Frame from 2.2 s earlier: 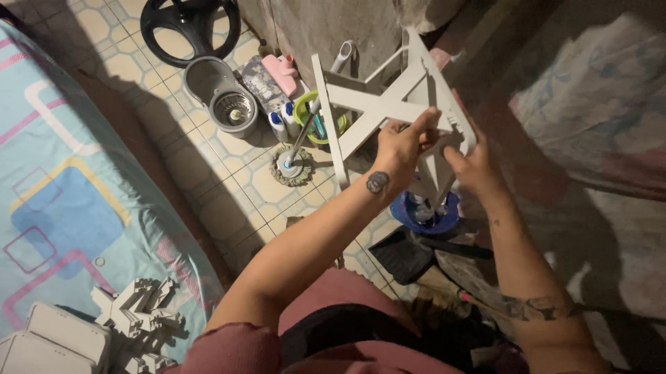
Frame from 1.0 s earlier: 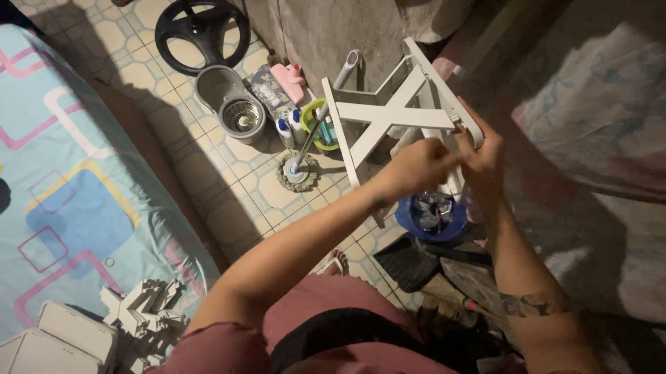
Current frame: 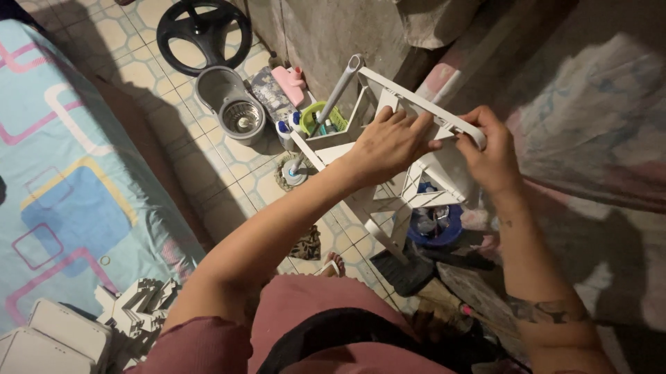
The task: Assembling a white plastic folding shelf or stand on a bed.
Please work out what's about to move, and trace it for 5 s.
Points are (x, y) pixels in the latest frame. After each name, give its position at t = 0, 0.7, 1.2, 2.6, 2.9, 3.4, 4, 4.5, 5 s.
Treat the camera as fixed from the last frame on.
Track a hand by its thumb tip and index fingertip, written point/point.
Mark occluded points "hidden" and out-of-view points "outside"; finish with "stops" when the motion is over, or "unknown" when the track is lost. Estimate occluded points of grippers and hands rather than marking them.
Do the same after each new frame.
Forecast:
white plastic shelf with X-shaped braces: (390, 158) (379, 175) (351, 184) (220, 161) (182, 159) (162, 167) (147, 182) (148, 187) (136, 194)
left hand: (439, 148)/(420, 127) (444, 140)/(416, 137) (408, 142)/(385, 137) (198, 132)/(206, 145) (166, 135)/(175, 149) (175, 147)/(167, 148) (168, 164)/(133, 153) (157, 194)/(109, 201) (148, 226)/(138, 219)
right hand: (458, 136)/(459, 124) (467, 123)/(453, 129) (415, 123)/(419, 128) (219, 208)/(219, 181) (195, 210)/(194, 188) (130, 146)/(121, 138) (132, 133)/(151, 135) (144, 134)/(161, 138) (158, 165)/(142, 155)

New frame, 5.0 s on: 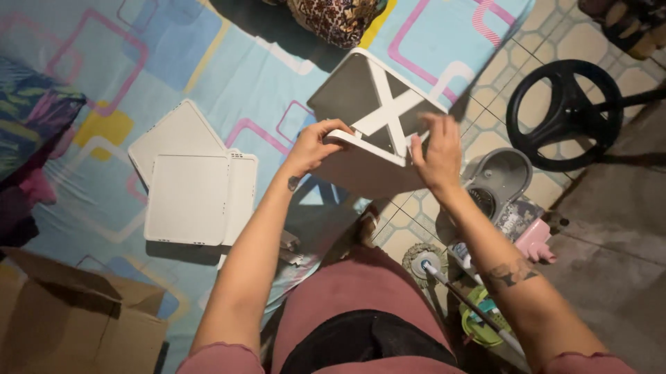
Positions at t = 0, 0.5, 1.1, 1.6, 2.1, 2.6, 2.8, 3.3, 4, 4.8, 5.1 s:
white plastic shelf with X-shaped braces: (377, 125) (362, 138) (363, 133) (362, 137) (353, 140) (351, 112) (351, 116) (355, 137) (353, 144) (348, 150) (347, 153)
left hand: (347, 148)/(350, 136) (342, 157)/(313, 130) (314, 125)/(309, 119) (311, 121)/(306, 105) (312, 96)/(307, 72) (370, 23)/(369, 25) (385, 13)/(393, 21) (422, 26)/(412, 44) (420, 42)/(408, 64) (413, 82)/(389, 98) (404, 82)/(387, 102)
right hand: (416, 136)/(422, 117) (361, 152)/(370, 135) (326, 129)/(339, 131) (320, 123)/(333, 127) (324, 101)/(324, 106) (378, 79)/(367, 89) (394, 71)/(381, 91) (424, 74)/(408, 93) (420, 92)/(404, 100) (406, 106)/(405, 117) (403, 111)/(401, 121)

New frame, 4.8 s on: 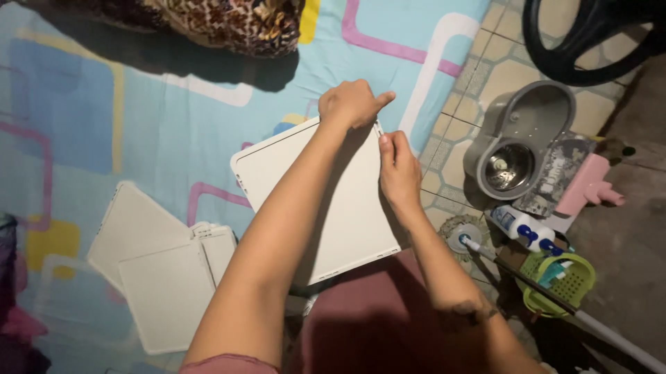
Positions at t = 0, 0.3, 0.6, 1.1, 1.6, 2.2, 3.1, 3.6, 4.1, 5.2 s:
white plastic shelf with X-shaped braces: (321, 195) (320, 193) (322, 187) (334, 167) (340, 153) (328, 132) (327, 140) (338, 140) (341, 136) (340, 145)
left hand: (393, 90)/(364, 107) (381, 85)/(363, 108) (376, 78)/(362, 108) (372, 45)/(358, 87) (302, 89)/(288, 68) (271, 90)/(263, 70) (262, 99)/(259, 72) (295, 143)/(273, 117) (308, 156)/(284, 137) (313, 0)/(311, 52)
right hand: (385, 137)/(386, 143) (382, 137)/(382, 142) (381, 135)/(380, 140) (368, 121)/(361, 129) (310, 97)/(333, 104) (287, 81)/(298, 89) (284, 80)/(301, 94) (305, 51)/(329, 73) (310, 53)/(318, 70) (325, 63)/(334, 96)

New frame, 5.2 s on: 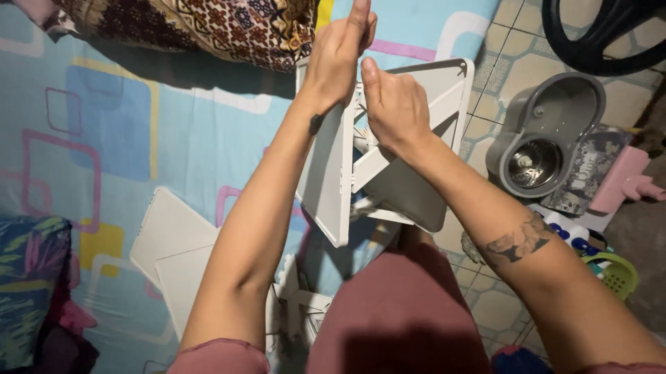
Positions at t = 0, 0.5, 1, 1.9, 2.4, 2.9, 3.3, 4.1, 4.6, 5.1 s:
white plastic shelf with X-shaped braces: (377, 145) (376, 150) (345, 125) (342, 119) (343, 115) (344, 116) (338, 123) (383, 132) (379, 131) (377, 132)
left hand: (359, 0)/(352, 52) outside/(360, 50) (426, 31)/(415, 34) (426, 56)/(417, 46) (424, 55)/(416, 44) (424, 53)/(416, 46) (417, 55)/(412, 51) (307, 28)/(312, 41) (312, 67)/(311, 45) (305, 72)/(304, 51)
right hand: (367, 63)/(371, 96) (377, 61)/(376, 91) (438, 68)/(417, 60) (444, 71)/(420, 61) (425, 79)/(411, 72) (427, 76)/(416, 86) (435, 79)/(409, 87) (353, 77)/(355, 89) (331, 60)/(329, 68) (325, 66)/(326, 73)

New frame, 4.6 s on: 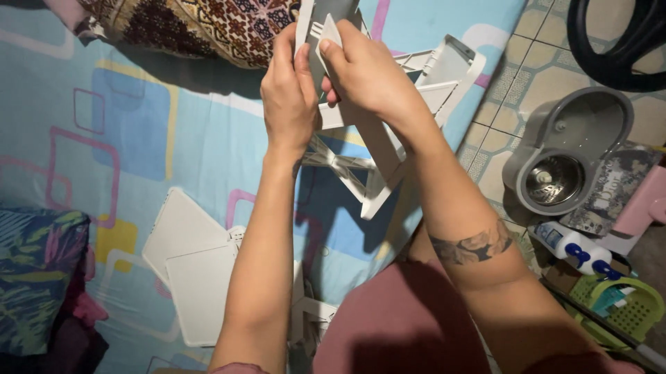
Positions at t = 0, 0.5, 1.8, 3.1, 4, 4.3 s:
white plastic shelf with X-shaped braces: (375, 114) (373, 115) (364, 139) (319, 159) (308, 162) (304, 164)
left hand: (302, 47)/(302, 25) (296, 53)/(295, 30) (357, 14)/(351, 33) (407, 47)/(397, 66) (396, 48)/(379, 85) (411, 65)/(380, 81)
right hand: (323, 39)/(323, 49) (316, 46)/(319, 54) (358, 78)/(340, 70) (402, 89)/(387, 86) (398, 84)/(382, 104) (405, 84)/(382, 100)

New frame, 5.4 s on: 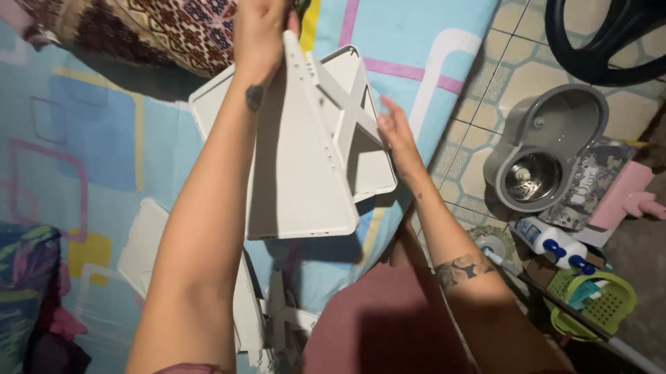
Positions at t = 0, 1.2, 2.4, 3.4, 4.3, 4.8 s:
white plastic shelf with X-shaped braces: (302, 145) (312, 149) (345, 133) (323, 130) (319, 112) (296, 96)
left hand: outside/(292, 23) (204, 141)/(241, 131) (277, 93)/(299, 87) (251, 100)/(255, 71) (220, 128)/(248, 114) (233, 106)/(240, 96)
right hand: (380, 119)/(382, 100) (273, 207)/(247, 182) (403, 137)/(416, 121) (226, 137)/(207, 92) (365, 40)/outside (316, 47)/outside

